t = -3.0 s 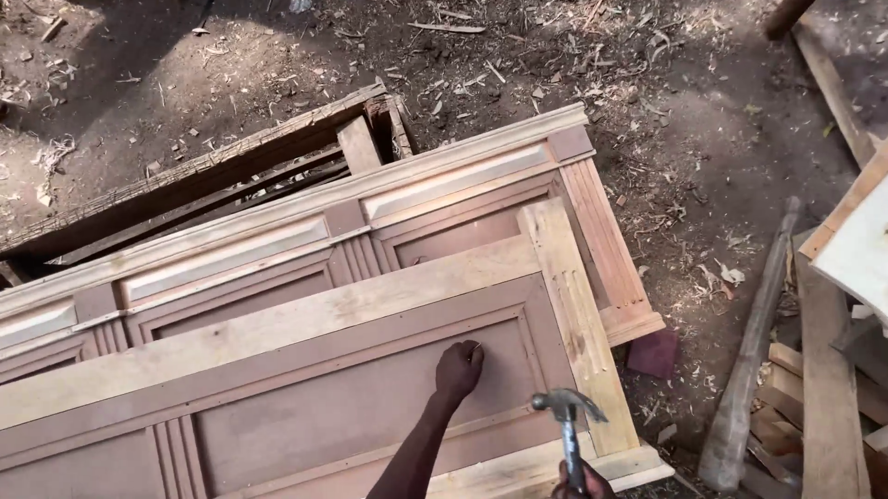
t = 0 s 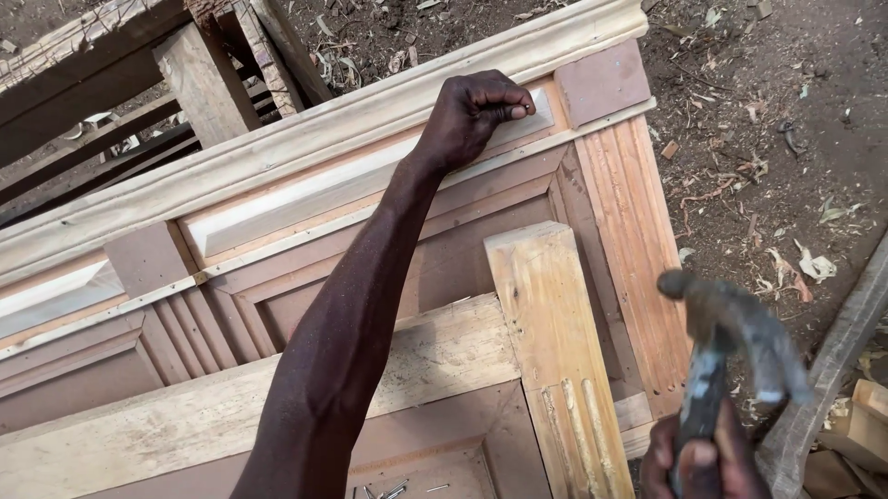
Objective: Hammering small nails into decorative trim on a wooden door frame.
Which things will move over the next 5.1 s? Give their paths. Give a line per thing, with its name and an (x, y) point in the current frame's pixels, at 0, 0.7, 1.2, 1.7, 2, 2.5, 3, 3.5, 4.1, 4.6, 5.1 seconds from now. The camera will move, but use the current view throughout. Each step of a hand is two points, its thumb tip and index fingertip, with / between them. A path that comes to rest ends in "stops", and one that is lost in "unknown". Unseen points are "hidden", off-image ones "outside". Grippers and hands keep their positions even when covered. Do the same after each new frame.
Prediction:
claw hammer: hidden (588, 186) (588, 184) (598, 181) (622, 232) (623, 237) (611, 249) stops
pale bevelled wooden trim strip: (364, 179) (364, 179) (364, 179) (364, 179) (364, 179) (364, 179) (394, 186) (396, 191) (388, 191) (381, 191) (370, 193)
small steel nail: (531, 108) (514, 119) (523, 119) (523, 123) (517, 133) stops
left hand: (529, 111)/(532, 113) (520, 114)/(530, 111) (522, 117)/(535, 111) (526, 119)/(532, 117) (484, 117)/(525, 98) (223, 230)/(228, 215) (210, 271)/(186, 260) (213, 270)/(191, 259) (214, 270)/(196, 262) (220, 270)/(200, 261) (205, 273)/(206, 254)

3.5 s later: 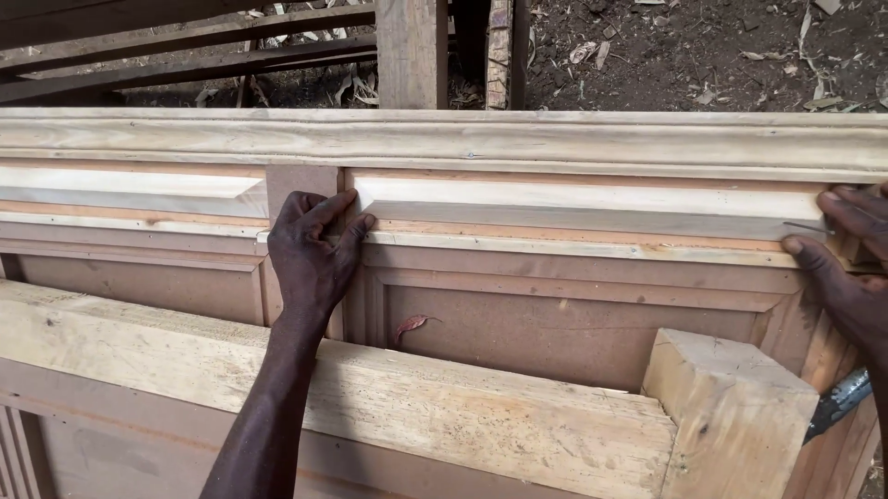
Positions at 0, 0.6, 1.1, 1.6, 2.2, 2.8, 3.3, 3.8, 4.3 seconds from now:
pale bevelled wooden trim strip: (590, 208) (583, 206) (581, 204) (580, 202) (569, 192) (572, 197) (552, 197) (563, 195) (548, 189)
left hand: (369, 215)/(352, 193) (370, 215)/(355, 198) (372, 215)/(357, 197) (367, 218)/(370, 195) (709, 236)/(710, 189) (700, 230)/(700, 184) (683, 234)/(681, 190) (690, 233)/(679, 193) (703, 224)/(694, 187)
right hand: (797, 240)/(825, 200) (795, 237)/(822, 199) (788, 230)/(823, 198) (798, 230)/(834, 197) (801, 222)/(839, 184) (849, 237)/(867, 176) (785, 229)/(801, 191) (795, 223)/(813, 186) outside

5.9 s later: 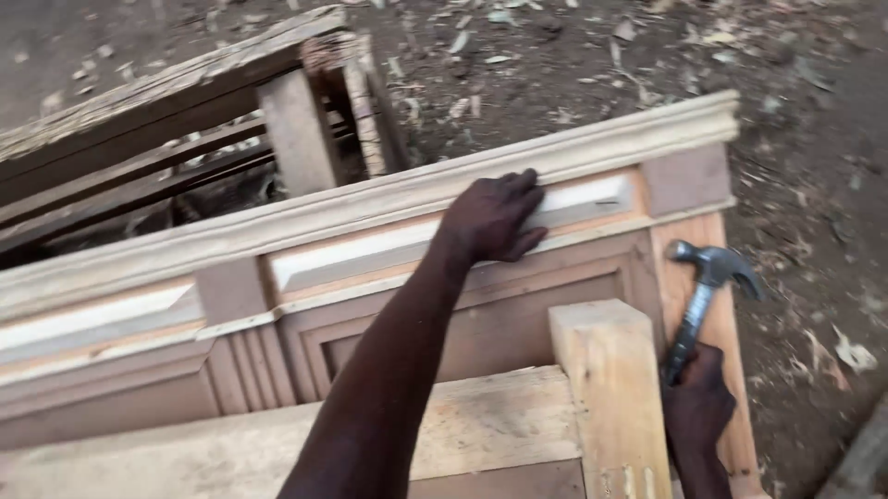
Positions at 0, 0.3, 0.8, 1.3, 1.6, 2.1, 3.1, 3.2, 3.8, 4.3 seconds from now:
claw hammer: (691, 322) (721, 343) (742, 343) (773, 342) (801, 341) (709, 287) (712, 287) (827, 310) outside (883, 385)
left hand: (547, 237)/(541, 203) (557, 234)/(543, 208) (568, 224)/(574, 187) (550, 209)/(556, 171) (563, 240)/(545, 220) (559, 240)/(545, 217) (560, 241)/(557, 212) (560, 241)/(557, 212) stops
right hand: (658, 375)/(688, 364) (691, 389)/(692, 365) unknown

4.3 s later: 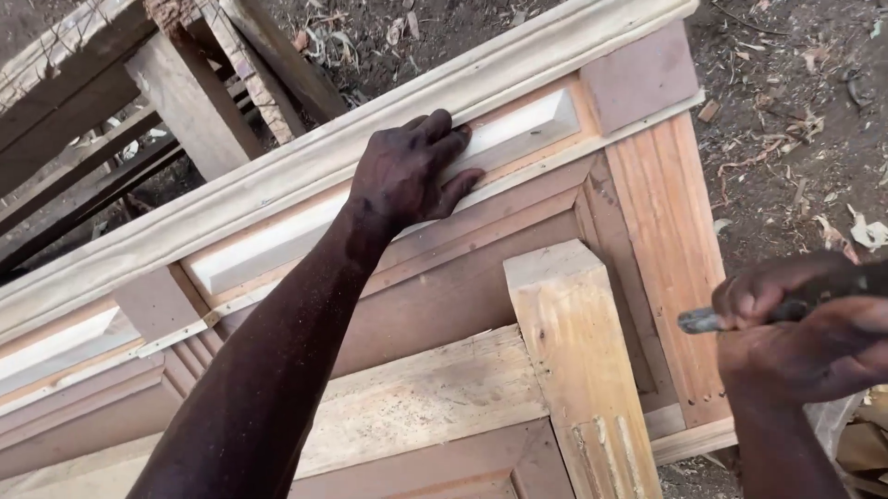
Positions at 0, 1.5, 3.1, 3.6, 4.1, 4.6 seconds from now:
claw hammer: (846, 288) (790, 257) (703, 265) (721, 249) (719, 245) (719, 241)
small steel nail: hidden hidden hidden hidden outside (221, 282)
left hand: (483, 173)/(464, 142) (480, 173)/(459, 146) (450, 281)/(443, 267) outside outside (235, 276)/(235, 254)
right hand: (850, 293)/(756, 305) (739, 276)/(752, 254) (673, 271)/(712, 237) (692, 257)/(745, 226) (668, 285)/(712, 239) (665, 279)/(709, 232)

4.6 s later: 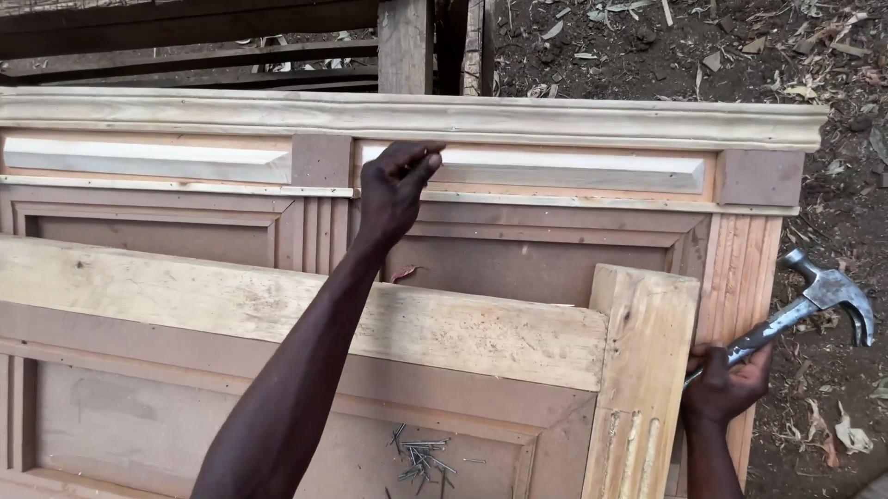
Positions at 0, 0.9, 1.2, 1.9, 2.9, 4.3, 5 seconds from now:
claw hammer: (771, 328) (782, 424) (718, 186) (535, 172) (556, 267) (548, 255) (518, 193)
small steel nail: (438, 151) (478, 142) (476, 145) stops
left hand: (439, 157)/(443, 144) (484, 138)/(488, 136) (485, 140)/(490, 141) (486, 145)/(492, 138) (368, 179)/(363, 143) (381, 186)/(371, 149) (384, 187)/(373, 152)
right hand: (713, 345)/(764, 320) (830, 404)/(835, 372) (705, 229)/(718, 194) (544, 222)/(552, 158) (518, 309)/(580, 259) (532, 285)/(570, 238) (517, 226)/(532, 171)

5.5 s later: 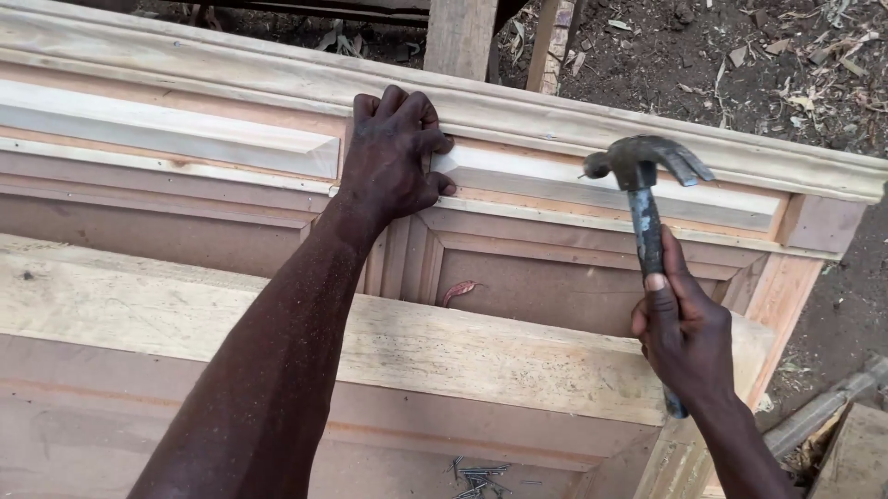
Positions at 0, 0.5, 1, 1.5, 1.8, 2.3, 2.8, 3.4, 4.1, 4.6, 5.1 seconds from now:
claw hammer: (649, 247) (642, 246) (705, 254) (796, 290) (688, 219) (648, 228) (643, 242) (686, 320) (714, 333) (717, 333) (712, 326)
left hand: (456, 196)/(448, 151) (456, 195)/(447, 153) (460, 199)/(450, 154) (458, 197)/(449, 151) (462, 194)/(452, 151) (460, 194)/(451, 149) (458, 196)/(449, 149) (461, 201)/(447, 148) (499, 464)/(504, 465) (470, 481)/(462, 481) outside
right hand: (651, 284)/(668, 230) (646, 290)/(641, 252) (685, 294)/(647, 333) (749, 374)/(690, 348) (680, 261)/(713, 209) (644, 272)/(674, 224) (646, 281)/(666, 234) (639, 348)/(677, 309) (661, 351)/(708, 320) (667, 348)/(715, 319) (662, 346)/(709, 314)

